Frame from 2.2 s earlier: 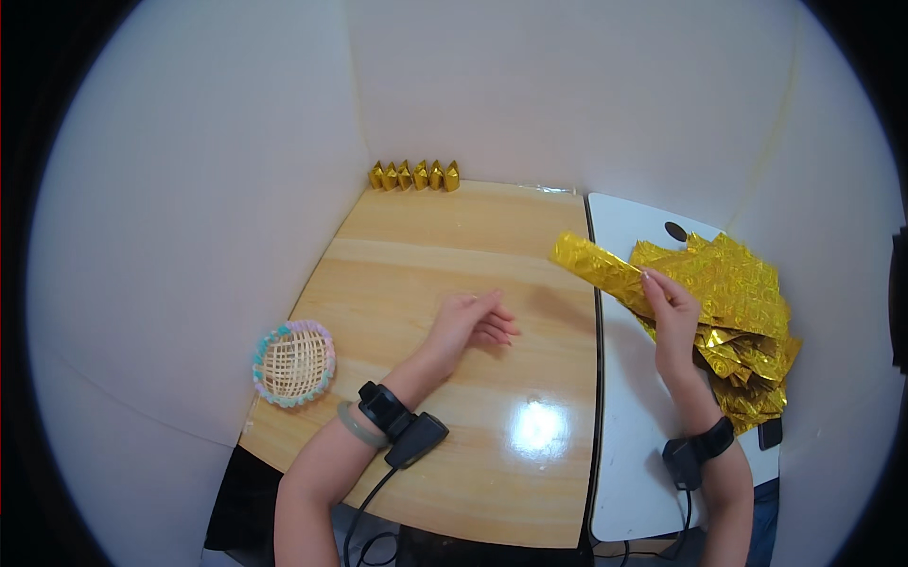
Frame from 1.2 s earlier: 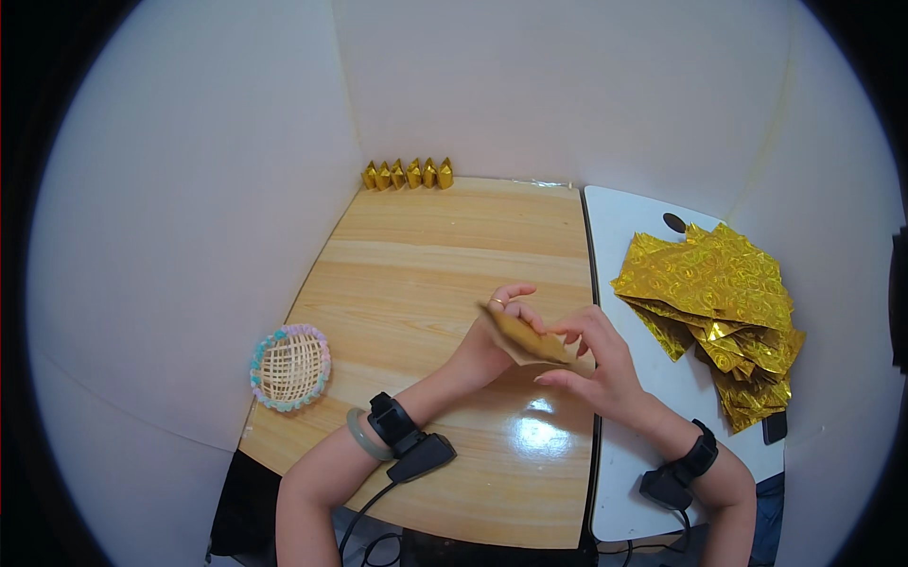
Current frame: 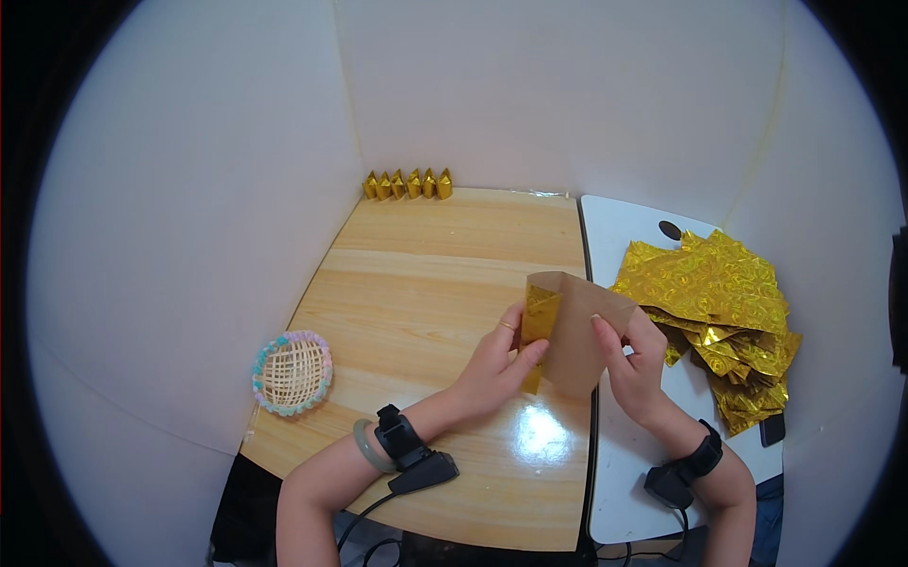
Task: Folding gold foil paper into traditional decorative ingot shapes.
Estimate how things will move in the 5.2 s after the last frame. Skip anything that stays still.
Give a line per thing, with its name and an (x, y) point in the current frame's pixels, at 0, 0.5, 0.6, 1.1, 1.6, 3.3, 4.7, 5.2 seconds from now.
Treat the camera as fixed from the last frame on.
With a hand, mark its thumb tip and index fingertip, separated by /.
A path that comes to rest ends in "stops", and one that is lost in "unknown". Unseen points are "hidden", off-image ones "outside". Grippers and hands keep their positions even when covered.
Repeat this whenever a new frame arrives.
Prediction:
gold foil paper sheet: (570, 329) (565, 327) (565, 326) (564, 333) (562, 341) (584, 358) (587, 330) (587, 354)
left hand: (544, 344)/(539, 301) (532, 336)/(529, 296) (531, 335)/(527, 294) (530, 335)/(525, 294) (529, 337)/(529, 288) (548, 361)/(566, 309) (521, 347)/(542, 313) (545, 357)/(555, 322)
right hand: (592, 326)/(592, 314) (572, 338)/(579, 327) (573, 341)/(581, 329) (573, 347)/(591, 289) (632, 321)/(592, 315) (622, 369)/(611, 343) (638, 294)/(634, 289) (634, 304)/(629, 311)

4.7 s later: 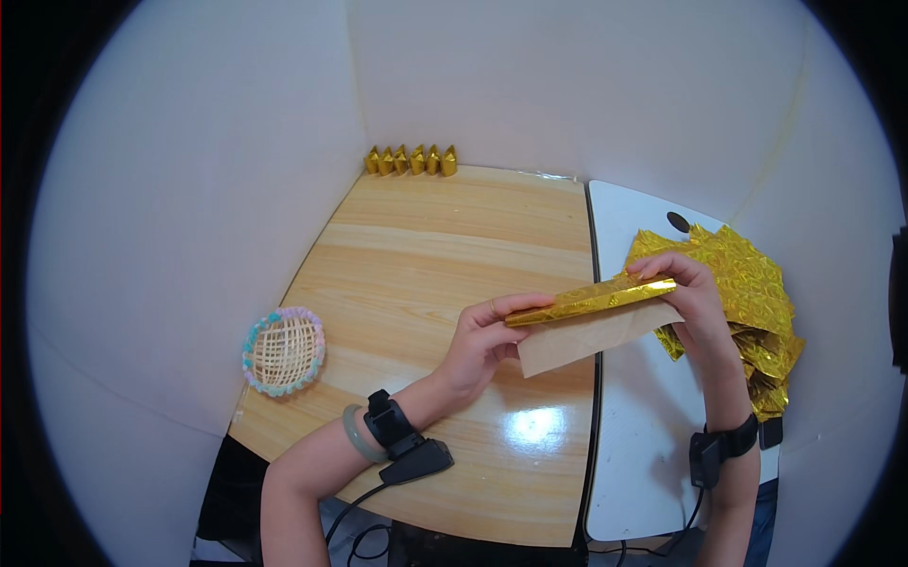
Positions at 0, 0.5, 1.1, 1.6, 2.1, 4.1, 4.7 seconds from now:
gold foil paper sheet: (593, 318) (592, 342) (574, 321) (568, 315) (574, 324) (570, 270) (562, 282)
left hand: (524, 332)/(547, 297) (548, 343)/(560, 307) (556, 354)/(555, 314) (549, 353)/(542, 311) (556, 373)/(552, 315) (506, 298)/(502, 285) (512, 298)/(506, 291)
right hand: (647, 283)/(644, 278) (643, 294)/(637, 300) (654, 258)/(628, 253) (584, 332)/(592, 343) (561, 357)/(594, 353) (630, 266)/(629, 280) (627, 281)/(629, 296)

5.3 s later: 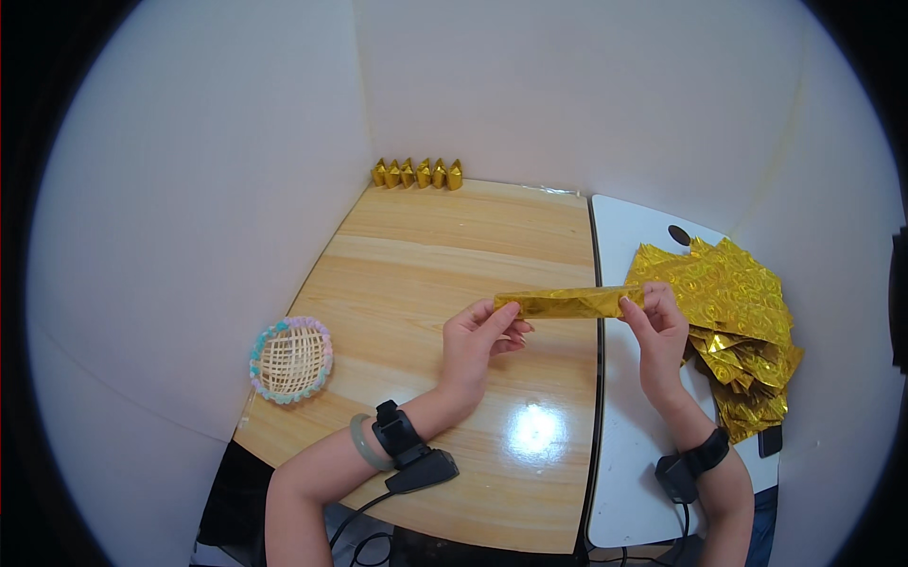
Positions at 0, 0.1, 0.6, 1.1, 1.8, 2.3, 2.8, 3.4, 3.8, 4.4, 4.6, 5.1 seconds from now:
gold foil paper sheet: (569, 303) (567, 304) (569, 300) (559, 308) (558, 326) (580, 343) (598, 351) (593, 330) (582, 327) (587, 345) (588, 347) (589, 335)
left hand: (511, 307)/(516, 312) (507, 306)/(514, 312) (508, 314)/(510, 312) (581, 363)/(598, 304) (599, 336)/(586, 320) (600, 373)/(591, 342) (611, 398)/(615, 325) (602, 362)/(595, 349) (604, 346)/(594, 330) (590, 354)/(580, 338) (598, 367)/(585, 337) (609, 369)/(596, 337)
right hand: (623, 306)/(632, 314) (622, 308)/(632, 315) (631, 298)/(623, 299) (608, 317)/(616, 315) (608, 328)/(623, 292) (575, 367)/(596, 279) (570, 380)/(574, 302) (591, 344)/(596, 280) (599, 338)/(630, 292) (593, 368)/(615, 355) (591, 372)/(610, 344) (588, 357)/(607, 285)

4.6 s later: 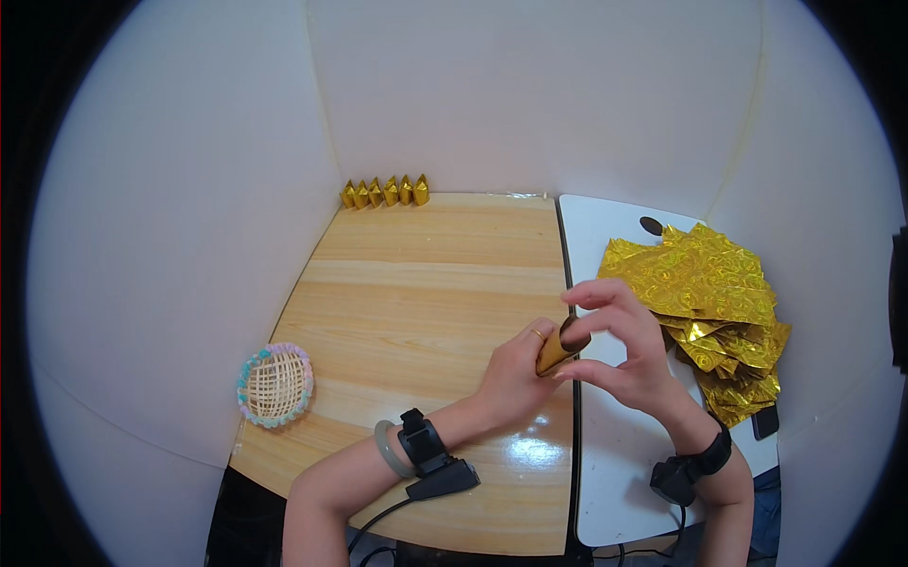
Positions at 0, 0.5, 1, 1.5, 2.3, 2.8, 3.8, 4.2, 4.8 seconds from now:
gold foil paper sheet: (558, 349) (557, 337) (560, 336) (565, 329) (547, 317) (543, 319) (508, 317) stops
left hand: (573, 368)/(557, 339) (583, 369)/(567, 338) (544, 327)/(575, 320) (567, 344)/(563, 324) (554, 337)/(535, 311) (552, 341)/(530, 307) (512, 303)/(519, 298) (514, 300)/(525, 297) (522, 297)/(521, 288)
right hand: (560, 374)/(575, 345) (556, 360)/(567, 286) (569, 325)/(577, 273) (563, 335)/(570, 277) (559, 339)/(569, 315) (551, 349)/(561, 326) (543, 369)/(533, 317) (533, 378)/(531, 327) (524, 378)/(525, 365)

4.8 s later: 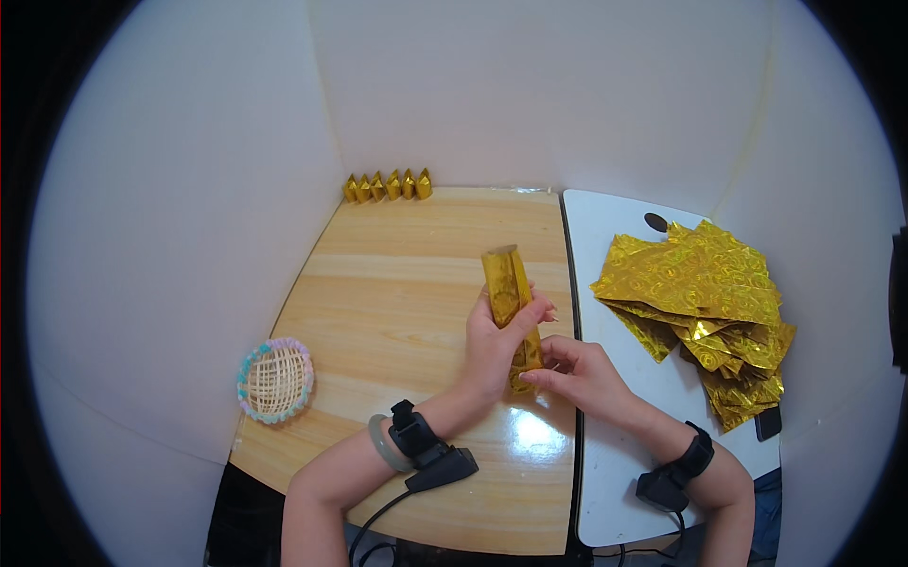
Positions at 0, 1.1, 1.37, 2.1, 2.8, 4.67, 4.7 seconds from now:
gold foil paper sheet: (514, 315) (534, 336) (546, 337) (550, 348) (562, 350) (557, 365) (557, 365)
left hand: (526, 294)/(525, 285) (572, 344)/(555, 341) (579, 350)/(563, 348) (586, 362)/(585, 334) (592, 369)/(588, 351) (589, 379)/(578, 352) (589, 381)/(578, 351)
right hand: (526, 377)/(528, 363) (582, 328)/(581, 279) (554, 370)/(564, 293) (572, 344)/(575, 329) (582, 365)/(595, 339) (567, 382)/(578, 365) (568, 382)/(579, 367)

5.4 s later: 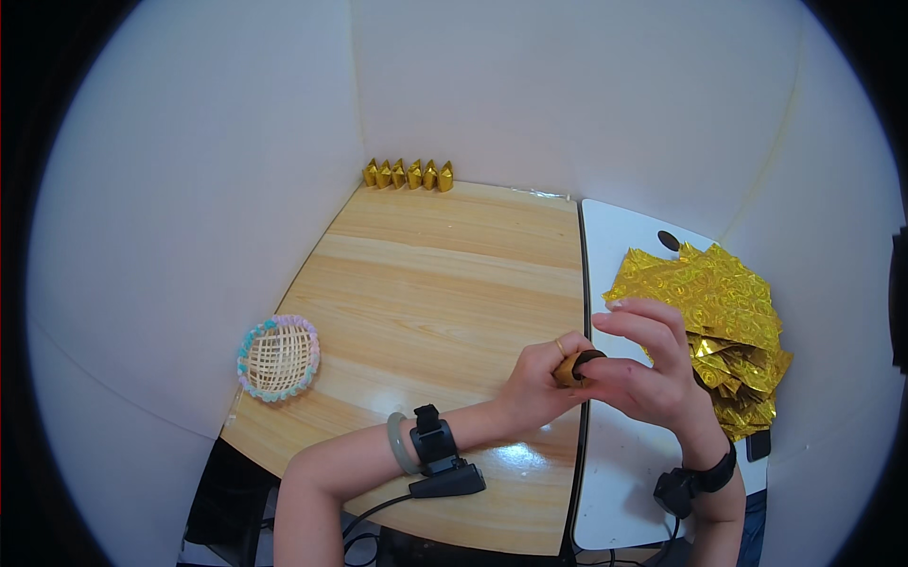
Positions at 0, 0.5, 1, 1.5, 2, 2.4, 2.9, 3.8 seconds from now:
gold foil paper sheet: (573, 369) (572, 369) (581, 357) (591, 349) (578, 361) (576, 383) (580, 376) (575, 359)
left hand: (604, 390)/(592, 361) (602, 390)/(597, 357) (596, 364)/(586, 328) (589, 358)/(592, 343) (566, 346)/(573, 336) (568, 367)/(580, 362) (580, 377)/(583, 355) (606, 387)/(606, 361)
right hand: (585, 384)/(595, 368) (593, 375)/(596, 369) (594, 365)/(609, 351) (597, 358)/(617, 341) (613, 337)/(608, 321) (605, 379)/(607, 360) (605, 368)/(608, 359) (599, 347)/(598, 345)

